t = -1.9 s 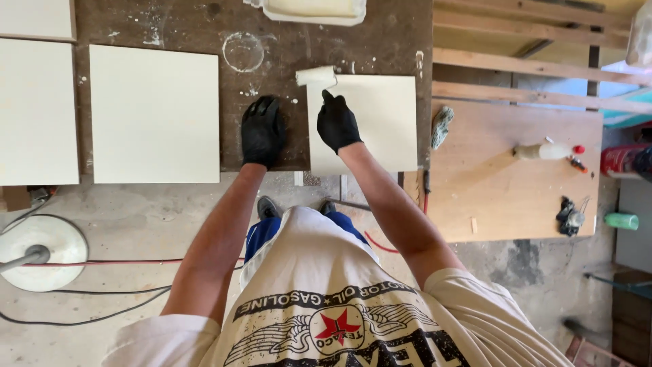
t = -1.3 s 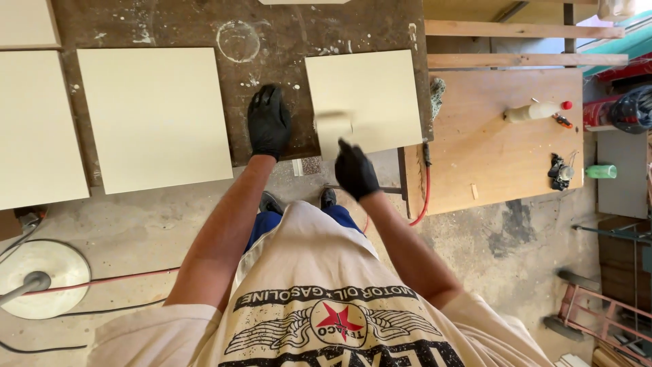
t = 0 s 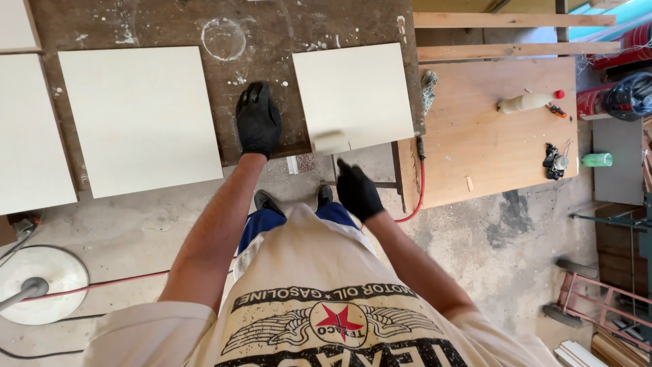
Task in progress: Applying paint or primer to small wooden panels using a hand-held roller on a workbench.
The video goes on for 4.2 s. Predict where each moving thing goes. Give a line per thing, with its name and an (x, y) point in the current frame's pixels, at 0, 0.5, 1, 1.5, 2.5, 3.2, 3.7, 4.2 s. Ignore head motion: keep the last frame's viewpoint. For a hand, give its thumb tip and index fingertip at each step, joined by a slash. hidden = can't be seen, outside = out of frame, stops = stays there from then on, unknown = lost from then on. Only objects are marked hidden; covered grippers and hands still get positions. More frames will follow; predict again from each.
small paint roller: (332, 146) (322, 107) (343, 145) (337, 100) (357, 111) (361, 82) (378, 134) (388, 128)
right hand: (341, 177)/(339, 170) (333, 142)/(330, 131) (354, 176)/(350, 170) (349, 134)/(342, 120) (359, 145)/(356, 132) (360, 113)/(362, 95) (389, 161)/(385, 157) (402, 156)/(393, 150)

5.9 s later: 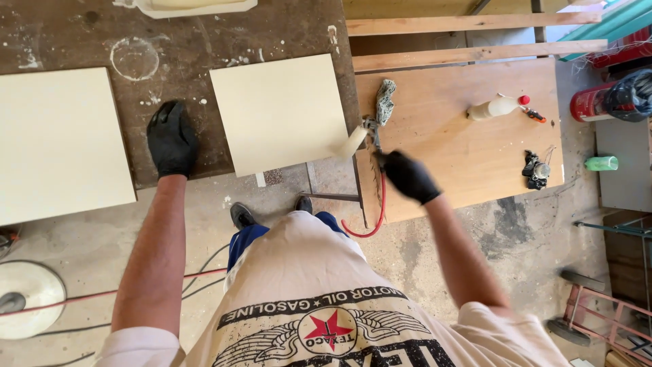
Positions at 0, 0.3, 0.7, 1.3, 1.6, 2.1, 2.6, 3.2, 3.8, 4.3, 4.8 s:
small paint roller: (356, 141) (359, 136) (310, 144) (284, 150) (348, 136) (311, 126) (266, 134) (348, 105) (228, 123) (335, 100) (315, 88)
right hand: (382, 168)/(380, 160) (392, 132)/(386, 125) (342, 146)/(329, 142) (315, 151)/(303, 149) (377, 135)/(363, 127) (339, 129)/(327, 123) (296, 134)/(285, 131) (379, 105)/(370, 99) (264, 119)/(254, 115) (367, 98)/(357, 95) (345, 89)/(336, 84)

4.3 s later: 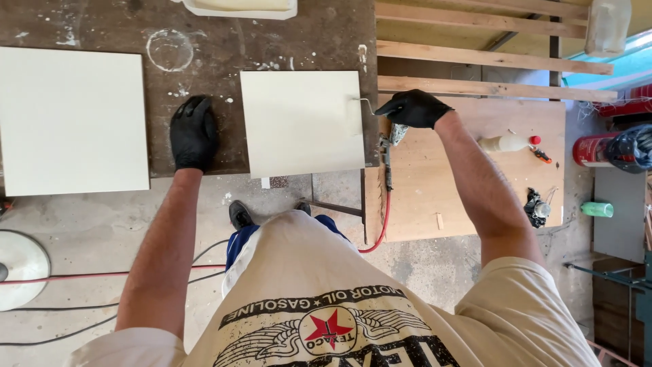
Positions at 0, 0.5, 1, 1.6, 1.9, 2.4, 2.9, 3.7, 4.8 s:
small paint roller: (357, 115) (338, 100) (256, 103) (362, 89) (320, 81) (273, 80) (359, 77) (311, 97) (273, 135)
left hand: (209, 115)/(209, 95) (209, 116)/(208, 96) (210, 117)/(208, 96) (208, 120)/(207, 97) (206, 119)/(208, 100) (207, 118)/(209, 99) (209, 115)/(209, 97) (208, 112)/(207, 95) (248, 159)/(240, 149)
right hand: (388, 117)/(378, 113) (367, 106)/(359, 100) (289, 105)/(281, 102) (396, 91)/(387, 84) (352, 82)/(338, 78) (305, 77)/(293, 73) (380, 106)/(377, 97) (334, 124)/(328, 112) (302, 171)/(300, 155)

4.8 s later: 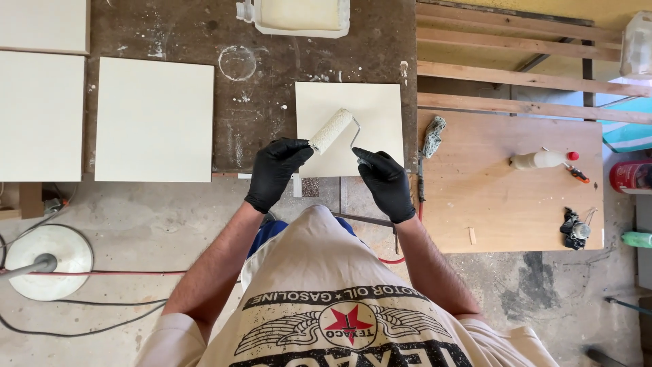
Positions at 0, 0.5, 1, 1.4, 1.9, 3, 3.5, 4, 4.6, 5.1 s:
small paint roller: (334, 131) (338, 129) (325, 140) (324, 142) (320, 145) (330, 141) (364, 166) (347, 104) (347, 132) (347, 170)
left hand: (311, 152)/(305, 144) (305, 156)/(301, 152) (293, 173)/(294, 168) (284, 170)/(290, 170) (307, 172)/(304, 171) (299, 166)/(296, 168) (260, 113)/(254, 126) (262, 106)/(255, 122) (263, 105)/(256, 118) (265, 108)/(258, 117)
right hand: (357, 166)/(357, 151) (361, 165)/(361, 150) (351, 175)/(350, 158) (349, 179)/(348, 161) (345, 180)/(345, 163) (353, 177)/(354, 162) (381, 194)/(375, 187) (354, 134)/(350, 120) (348, 164)/(346, 154) (344, 204)/(346, 185)

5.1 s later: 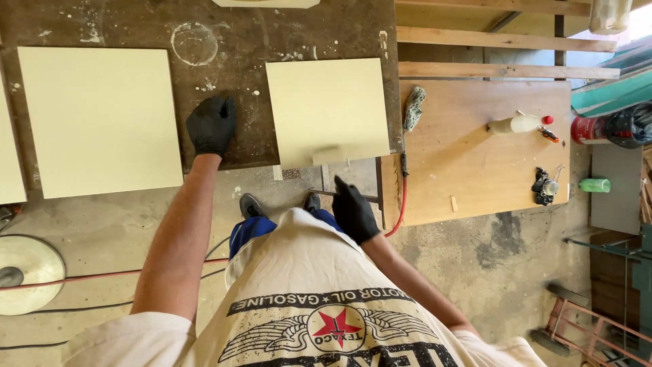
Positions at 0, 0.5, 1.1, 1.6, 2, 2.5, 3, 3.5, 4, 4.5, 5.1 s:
small paint roller: (330, 158) (312, 118) (328, 166) (398, 85) (330, 63) (358, 151) (424, 68) (525, 77) (447, 33) outside outside
white painted wooden panel: (328, 112) (328, 112) (328, 112) (328, 112) (328, 112) (328, 112) (330, 114) (344, 118) (275, 133) (71, 36) outside
left hand: (233, 97)/(226, 107) (229, 95)/(223, 108) (230, 96)/(223, 110) (261, 130)/(259, 128) (261, 128)/(254, 123) (266, 126)/(263, 121) (269, 111)/(272, 105) (221, 139)/(243, 123) (147, 209)/(167, 178) outside outside
right hand: (330, 193)/(330, 175) (315, 152)/(313, 137) (330, 207)/(337, 182) (386, 121)/(392, 112) (334, 95)/(335, 81) (366, 184)/(370, 172) (401, 98)/(390, 94) (461, 123)/(442, 111) (393, 107)/(378, 84) (181, 3)/(179, 2) outside

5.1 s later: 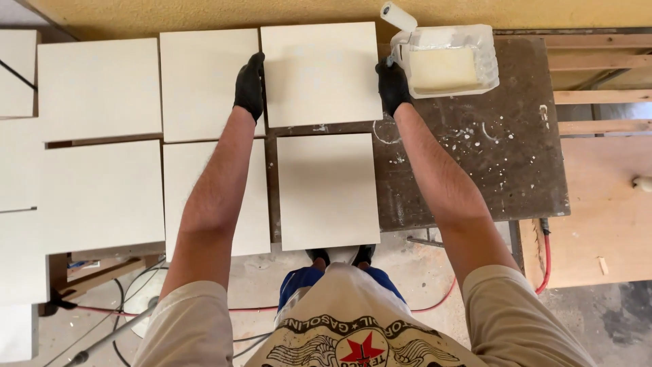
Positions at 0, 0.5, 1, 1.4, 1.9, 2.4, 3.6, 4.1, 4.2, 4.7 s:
small paint roller: (398, 20) (387, 30) (387, 66) (400, 147) (387, 147) (385, 180) (283, 227) (373, 222) (375, 227) (362, 220)
white painted wooden panel: (321, 74) (319, 83) (322, 103) stops
left hand: (261, 53)/(262, 69) (267, 58)/(266, 67) (262, 109)/(262, 106) (295, 235)/(276, 230) (288, 242)/(269, 242) (274, 257)/(264, 251) (272, 286)/(273, 283) (283, 273)/(285, 269) (285, 269)/(289, 264) (291, 257)/(296, 244)
right hand: (379, 63)/(377, 70) (375, 70)/(372, 79) (381, 108)/(381, 98) (392, 176)/(388, 170) (384, 180)/(377, 168) (402, 208)/(406, 200) (315, 231)/(310, 224) (402, 241)/(397, 230) (401, 255)/(398, 242) (369, 259)/(368, 251)

